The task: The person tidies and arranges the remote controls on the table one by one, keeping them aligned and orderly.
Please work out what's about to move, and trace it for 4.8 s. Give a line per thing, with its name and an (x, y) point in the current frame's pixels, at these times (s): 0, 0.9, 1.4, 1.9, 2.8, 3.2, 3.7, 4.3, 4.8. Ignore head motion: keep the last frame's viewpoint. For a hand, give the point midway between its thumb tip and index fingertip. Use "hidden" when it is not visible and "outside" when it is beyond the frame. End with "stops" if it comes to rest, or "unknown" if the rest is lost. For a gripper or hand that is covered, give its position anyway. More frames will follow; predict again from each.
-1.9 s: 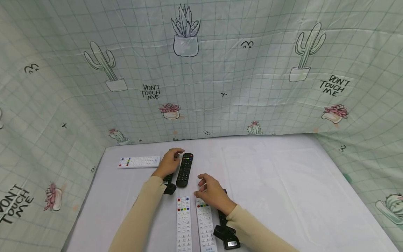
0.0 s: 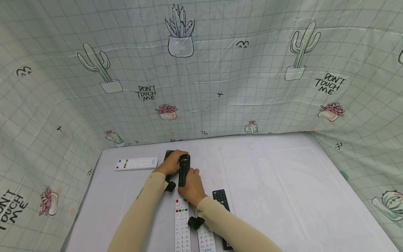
black remote with rounded ends: (184, 171) (195, 170) (208, 174) (220, 182) (240, 198) (241, 204) (242, 208) stops
left hand: (185, 159) (189, 159) (200, 163) (212, 169) (232, 180) (235, 186) (236, 189) (237, 189) (233, 186)
right hand: (187, 178) (203, 178) (216, 184) (228, 193) (246, 210) (247, 216) stops

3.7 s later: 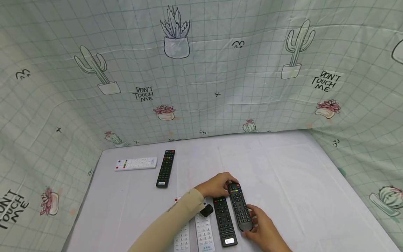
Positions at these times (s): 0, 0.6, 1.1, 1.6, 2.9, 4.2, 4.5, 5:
left hand: (235, 188) (235, 188) (231, 185) (211, 170) (162, 155) (170, 155) stops
right hand: (245, 217) (245, 218) (246, 215) (237, 203) (181, 185) (167, 179) stops

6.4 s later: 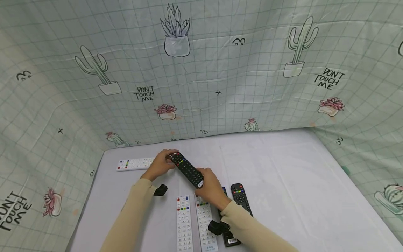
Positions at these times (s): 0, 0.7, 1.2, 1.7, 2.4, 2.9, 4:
black rectangular remote with white label: (187, 169) (204, 174) (212, 177) (223, 181) (242, 188) (252, 193) (264, 204)
left hand: (178, 158) (190, 162) (197, 165) (207, 167) (226, 170) (237, 173) (252, 179)
right hand: (199, 179) (218, 183) (227, 188) (237, 192) (254, 201) (262, 207) (269, 218)

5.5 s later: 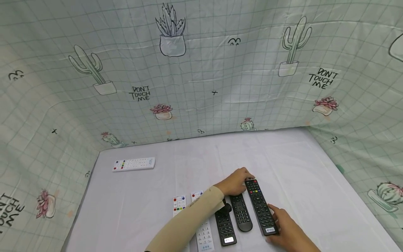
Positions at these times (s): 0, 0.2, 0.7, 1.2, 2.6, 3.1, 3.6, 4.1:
black rectangular remote with white label: (261, 206) (251, 201) stops
left hand: (250, 181) (245, 177) (218, 167) (194, 164) (137, 173) (125, 175) (119, 172) (119, 169)
right hand: (267, 221) (269, 219) (260, 203) (242, 196) (203, 186) (190, 182) (176, 172) (166, 165)

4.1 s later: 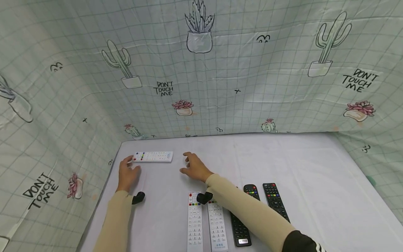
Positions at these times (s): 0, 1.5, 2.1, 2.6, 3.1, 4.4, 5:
white remote with colored buttons: (153, 157) (153, 157) (158, 160) (173, 159) (188, 159) (231, 166) (252, 173)
left hand: (138, 161) (139, 159) (144, 160) (157, 159) (170, 159) (209, 163) (228, 167)
right hand: (184, 161) (172, 159) (179, 160) (194, 159) (210, 160) (254, 169) (276, 178)

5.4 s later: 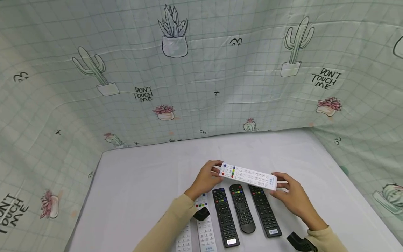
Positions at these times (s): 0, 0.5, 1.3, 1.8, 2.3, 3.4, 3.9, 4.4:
white remote with colored buttons: (248, 176) (263, 182) (273, 192) (279, 196) (283, 199) (287, 202) stops
left hand: (224, 169) (238, 171) (253, 172) (261, 173) (266, 174) (271, 177) (271, 177) unknown
right hand: (271, 181) (285, 190) (290, 207) (292, 212) (294, 215) (297, 220) (296, 221) unknown

